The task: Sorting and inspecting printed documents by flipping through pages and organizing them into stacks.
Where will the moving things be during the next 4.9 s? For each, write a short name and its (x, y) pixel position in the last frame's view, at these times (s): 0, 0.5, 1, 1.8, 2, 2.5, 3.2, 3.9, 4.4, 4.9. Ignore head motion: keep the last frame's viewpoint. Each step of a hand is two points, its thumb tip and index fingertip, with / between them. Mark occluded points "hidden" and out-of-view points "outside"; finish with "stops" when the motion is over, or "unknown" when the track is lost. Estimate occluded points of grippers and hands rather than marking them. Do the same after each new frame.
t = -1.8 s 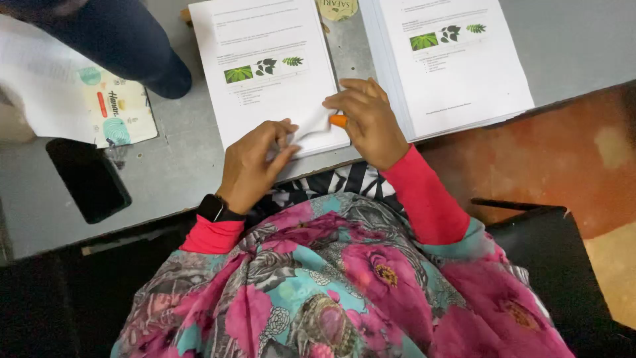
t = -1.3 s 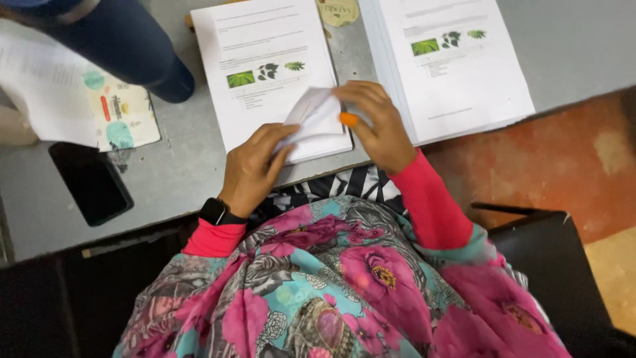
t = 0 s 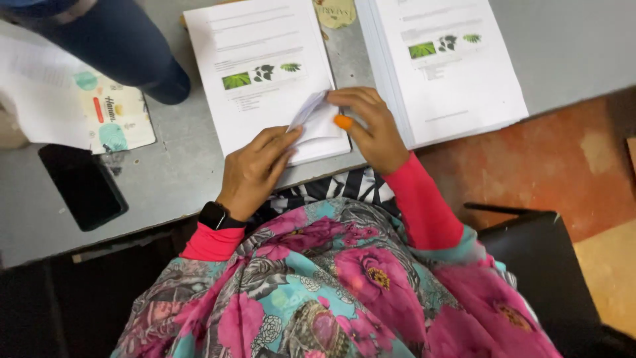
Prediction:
set of printed sheets with leaf pictures: (265, 82) (266, 83) (261, 84) (264, 81) (262, 84) (275, 79) (273, 98) (281, 83) (468, 23) (456, 28)
left hand: (290, 151)/(301, 131) (285, 150)/(298, 127) (279, 146)/(294, 122) (290, 154)/(301, 130) (285, 147)/(291, 125) (320, 156)/(302, 128) (195, 114)/(168, 96) (190, 66)/(173, 31) outside (385, 42)/(387, 5)
right hand: (337, 116)/(327, 103) (343, 116)/(337, 94) (346, 117)/(333, 94) (344, 117)/(329, 111) (359, 126)/(331, 124) (305, 127)/(307, 101) (360, 107)/(373, 74) (452, 97)/(444, 72) (544, 96)/(554, 83) (521, 91)/(529, 76)

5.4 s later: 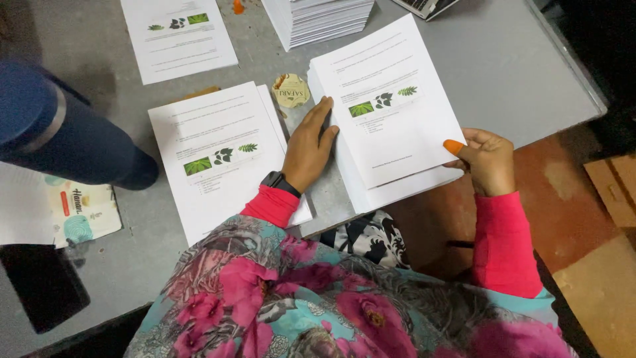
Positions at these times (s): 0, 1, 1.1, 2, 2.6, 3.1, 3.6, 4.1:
set of printed sheets with leaf pictures: (386, 102) (384, 109) (383, 108) (382, 112) (378, 114) (385, 113) stops
left hand: (334, 128)/(331, 100) (346, 138)/(340, 109) (355, 146)/(341, 110) (360, 153)/(343, 111) (360, 153)/(342, 111) (273, 225)/(260, 217) (240, 221)/(246, 219) (234, 223)/(253, 199)
right hand: (449, 143)/(454, 132) (443, 144)/(445, 136) (443, 144)/(444, 135) (445, 144)/(447, 131) (430, 150)/(434, 166) (310, 208)/(293, 187) (302, 203)/(286, 188) (292, 200)/(281, 191)

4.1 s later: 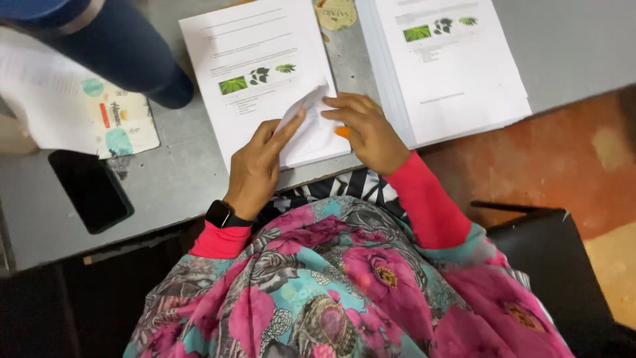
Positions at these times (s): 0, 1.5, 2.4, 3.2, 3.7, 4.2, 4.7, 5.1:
set of printed sheets with leaf pictures: (260, 82) (257, 82) (258, 81) (296, 81) (272, 104) (252, 106) (351, 84) (475, 42)
left hand: (277, 142)/(299, 116) (304, 158)/(308, 128) (300, 153)/(312, 134) (238, 102)/(206, 68) (196, 127)/(169, 100) (172, 109)/(147, 84) (306, 46)/(261, 44) (422, 75)/(425, 48)
right hand: (335, 127)/(324, 117) (341, 118)/(329, 109) (341, 114)/(330, 109) (344, 123)/(362, 100) (354, 109)/(368, 77) (406, 117)/(439, 63) (500, 104)/(513, 91) (542, 118)/(552, 109)

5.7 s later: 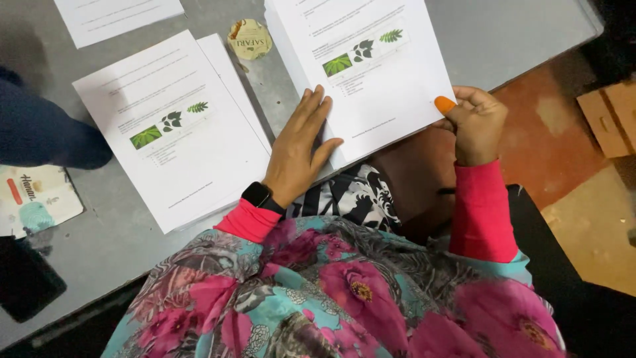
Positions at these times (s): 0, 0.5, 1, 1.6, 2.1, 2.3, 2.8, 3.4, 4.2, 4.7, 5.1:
set of printed sheets with leaf pictures: (173, 127) (173, 127) (173, 127) (173, 127) (173, 127) (173, 127) (173, 127) (170, 135) (186, 129) (185, 128) (191, 132)
left hand: (342, 140)/(330, 99) (350, 148)/(333, 104) (348, 148)/(333, 104) (349, 149)/(333, 106) (350, 149)/(334, 107) (349, 148)/(333, 105) (346, 150)/(328, 107) (154, 199)/(103, 174) (157, 198)/(118, 167) (169, 199)/(131, 169) (151, 239)/(49, 230)
right hand: (441, 100)/(448, 91) (440, 98)/(447, 90) (438, 100)/(445, 91) (437, 101)/(443, 89) (427, 102)/(439, 89) (429, 104)/(439, 92) (432, 111)/(427, 95) (254, 183)/(239, 157) (255, 184)/(268, 131) (247, 195)/(260, 141) (252, 250)/(258, 184)

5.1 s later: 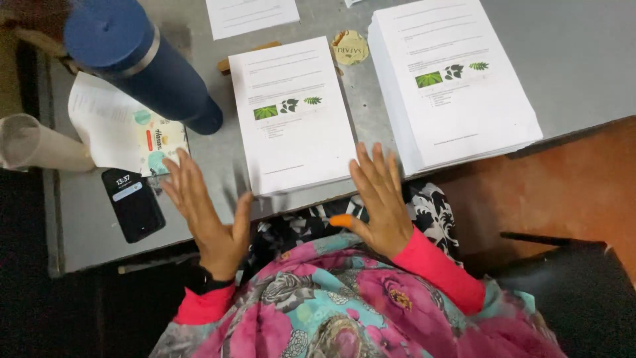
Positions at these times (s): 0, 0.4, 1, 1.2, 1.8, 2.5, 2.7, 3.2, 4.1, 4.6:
left hand: (252, 190)/(192, 161) (302, 238)/(270, 204) (280, 333)/(235, 330) (258, 280)/(233, 259) (316, 189)/(314, 152) (275, 49)/(281, 44) (279, 52)/(283, 46) (324, 149)/(328, 135) (314, 174)/(314, 159) (315, 175)/(316, 153)
right hand: (329, 222)/(350, 162) (355, 242)/(376, 189) (396, 321)/(452, 284) (401, 322)/(415, 266) (360, 190)/(362, 157) (361, 169)/(349, 151) (361, 165)/(348, 150) (360, 159)/(348, 149) (355, 147)/(341, 142) (347, 140)/(341, 128)

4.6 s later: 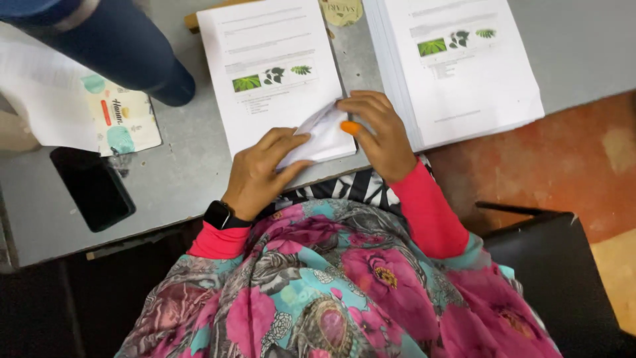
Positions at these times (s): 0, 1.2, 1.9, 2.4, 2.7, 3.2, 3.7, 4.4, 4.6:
set of printed sheets with leaf pictures: (275, 82) (274, 80) (273, 84) (275, 84) (275, 83) (299, 72) (280, 98) (273, 150) (308, 160)
left hand: (307, 161)/(309, 137) (298, 155)/(314, 140) (288, 152)/(306, 130) (287, 152)/(304, 130) (282, 138)/(255, 86) (186, 72)/(132, 23) (193, 116)/(172, 90) (190, 136)/(177, 123) (236, 134)/(223, 126)
right hand: (343, 123)/(337, 108) (347, 124)/(341, 119) (351, 130)/(344, 105) (364, 124)/(360, 100) (326, 159)/(326, 112) (371, 120)/(380, 95) (361, 108)/(373, 79) (426, 154)/(427, 138) (435, 159)/(437, 150)

